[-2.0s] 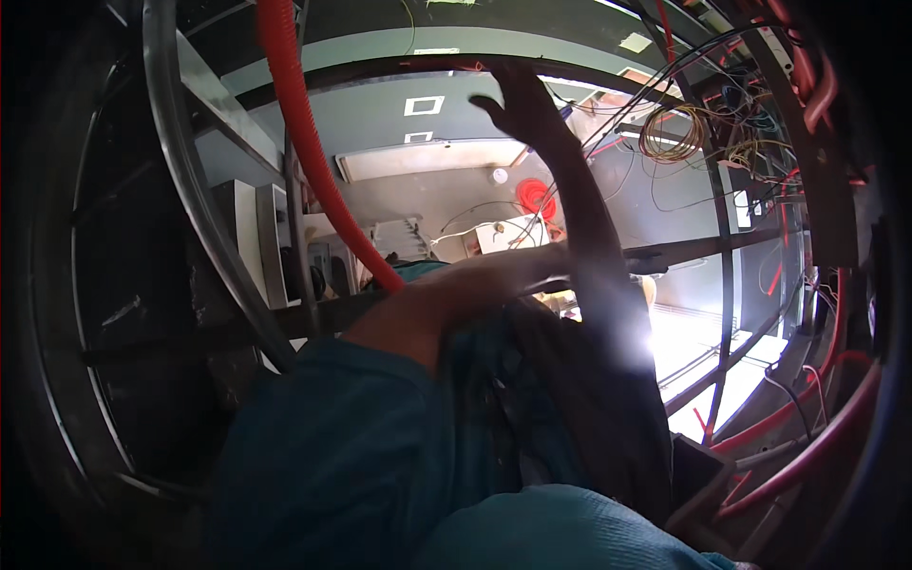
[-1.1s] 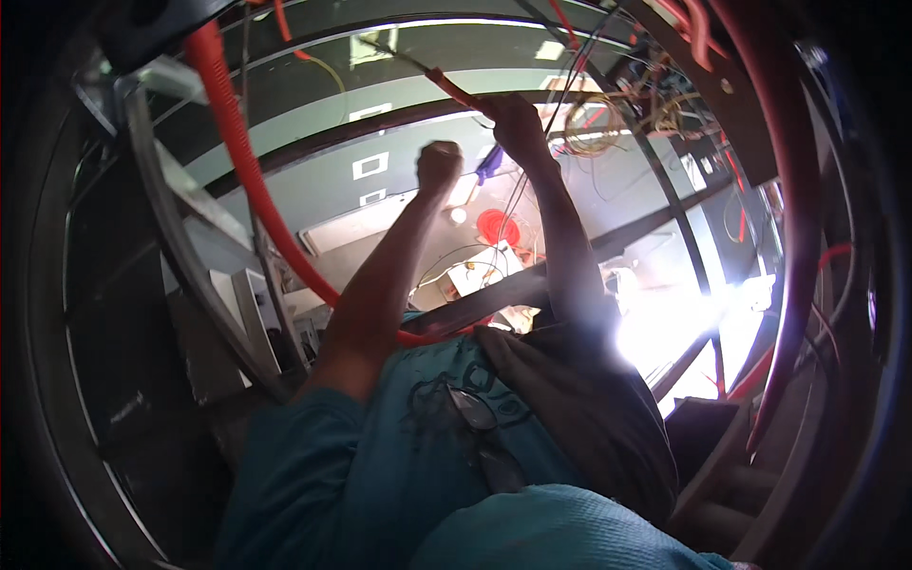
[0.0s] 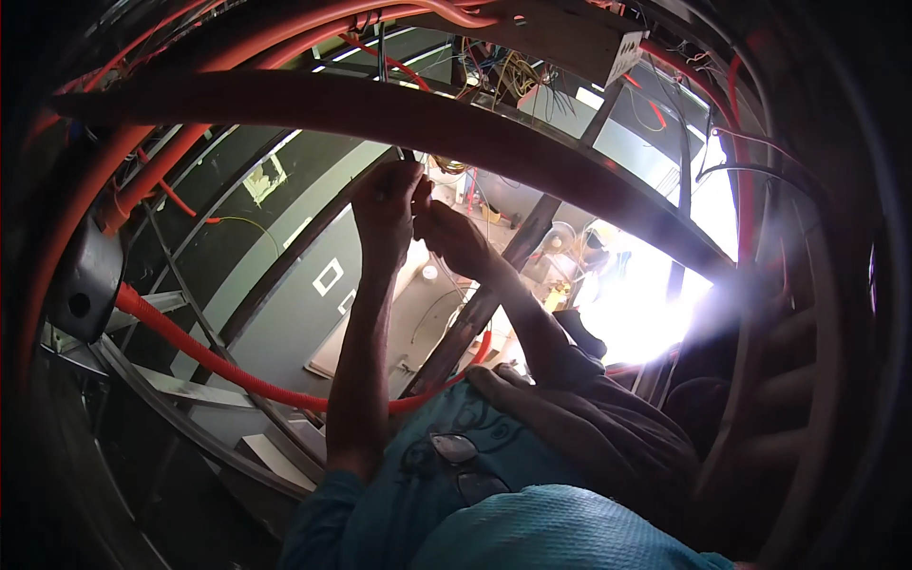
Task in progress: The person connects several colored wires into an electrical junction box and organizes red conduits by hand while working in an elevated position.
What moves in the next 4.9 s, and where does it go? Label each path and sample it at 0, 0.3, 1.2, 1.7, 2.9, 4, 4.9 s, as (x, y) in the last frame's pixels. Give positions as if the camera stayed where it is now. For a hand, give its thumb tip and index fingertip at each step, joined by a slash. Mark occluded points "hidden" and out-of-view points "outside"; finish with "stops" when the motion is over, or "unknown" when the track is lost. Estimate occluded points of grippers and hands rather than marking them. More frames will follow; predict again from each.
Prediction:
orange-handled hand saw blade: (416, 182) (448, 176) (475, 175) hidden (520, 57) stops
left hand: (416, 166)/(421, 173) (446, 156)/(449, 160) (447, 128)/(462, 140) (450, 143)/(455, 132) (510, 56)/(511, 40) (478, 29)/(477, 23) (480, 29)/(480, 22)
right hand: (417, 225)/(412, 215) (454, 204)/(466, 190) (481, 196)/(459, 213) (488, 216)/(475, 225) (532, 93)/(522, 83) (526, 84)/(524, 70) (524, 89)/(522, 77)

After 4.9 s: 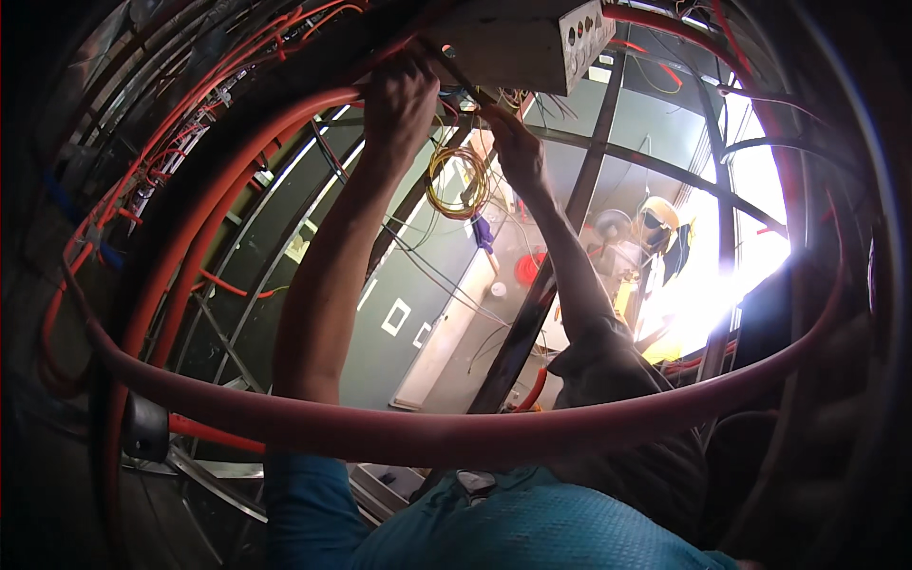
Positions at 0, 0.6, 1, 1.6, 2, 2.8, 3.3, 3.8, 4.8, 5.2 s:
left hand: (417, 74)/(413, 68) (418, 74)/(413, 65) (423, 68)/(415, 50) (417, 75)/(413, 69) (418, 73)/(415, 71) (420, 71)/(416, 69) (432, 104)/(422, 77) (422, 64)/(414, 58) (433, 63)/(412, 53) (432, 64)/(411, 56)

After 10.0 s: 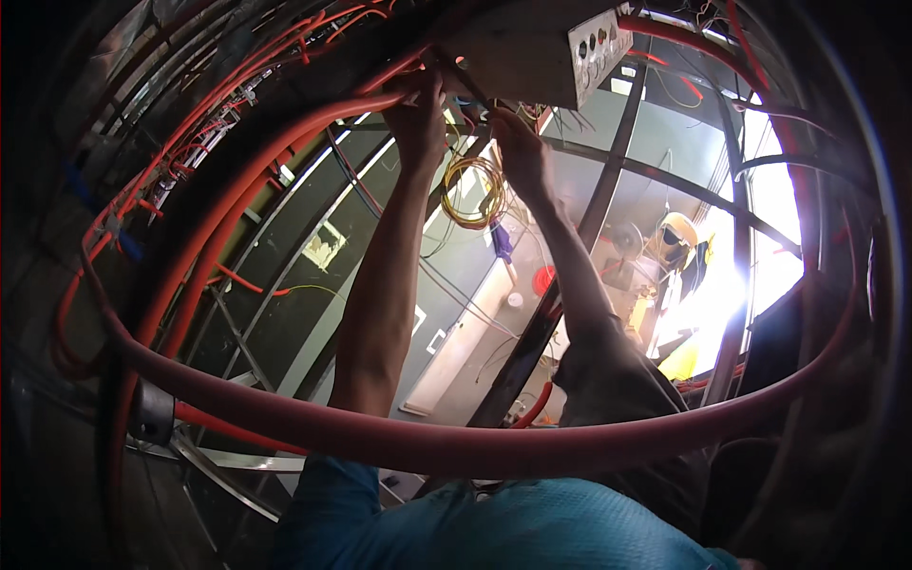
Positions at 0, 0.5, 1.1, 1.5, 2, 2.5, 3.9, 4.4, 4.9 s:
left hand: (441, 75)/(424, 66) (443, 75)/(425, 71) (532, 418)/(552, 352) (577, 495)/(607, 443) (608, 444)/(615, 423) (496, 480)/(531, 445) outside outside (458, 130)/(451, 91)
right hand: (499, 131)/(496, 121) (494, 125)/(493, 113) (492, 120)/(491, 110) (497, 118)/(493, 104) (521, 113)/(512, 98) (519, 112)/(510, 98) (492, 118)/(490, 107) (511, 127)/(507, 117) (499, 121)/(499, 108)

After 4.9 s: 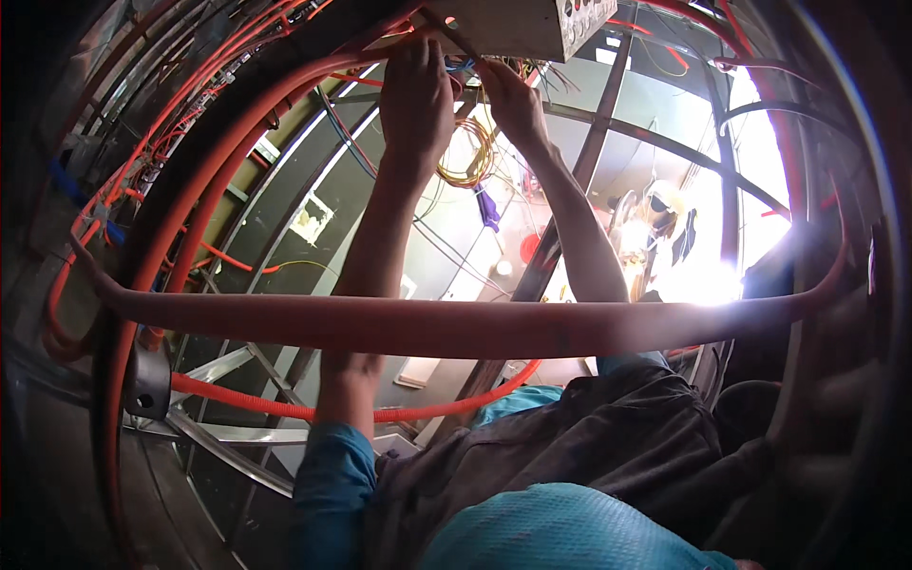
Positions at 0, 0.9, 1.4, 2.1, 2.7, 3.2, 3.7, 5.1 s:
left hand: (449, 83)/(442, 46) (420, 44)/(415, 37) stops

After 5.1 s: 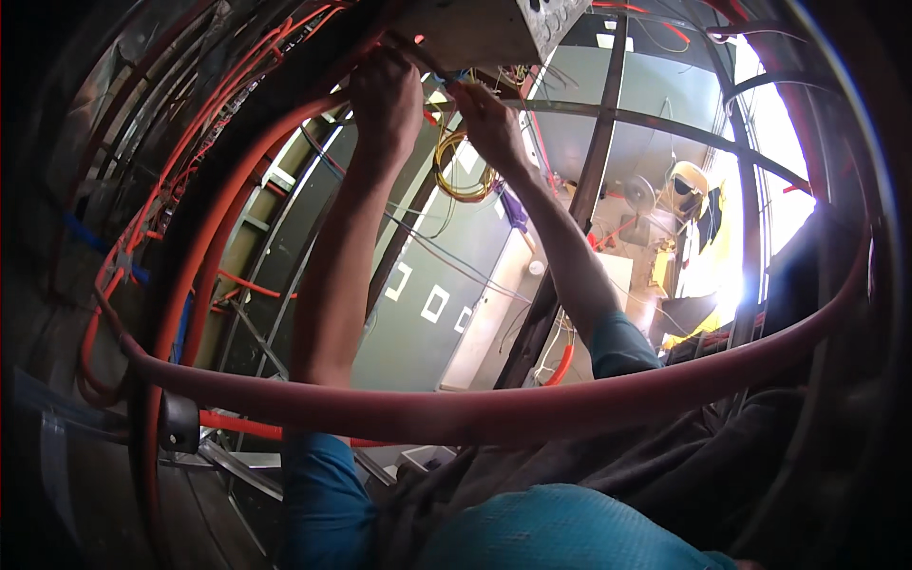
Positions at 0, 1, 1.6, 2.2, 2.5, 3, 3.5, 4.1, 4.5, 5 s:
orange-handled hand saw blade: (440, 73) (451, 90) (464, 82) (458, 72) (456, 74) (460, 76) (434, 67) (450, 81) (435, 77) (452, 91)
right hand: (462, 93)/(460, 87) (468, 101)/(467, 93) (479, 108)/(475, 102) (480, 90)/(476, 82) (475, 90)/(466, 80) (482, 92)/(470, 82) (457, 87)/(453, 79) (469, 96)/(468, 91) (456, 94)/(457, 91) (477, 109)/(473, 104)

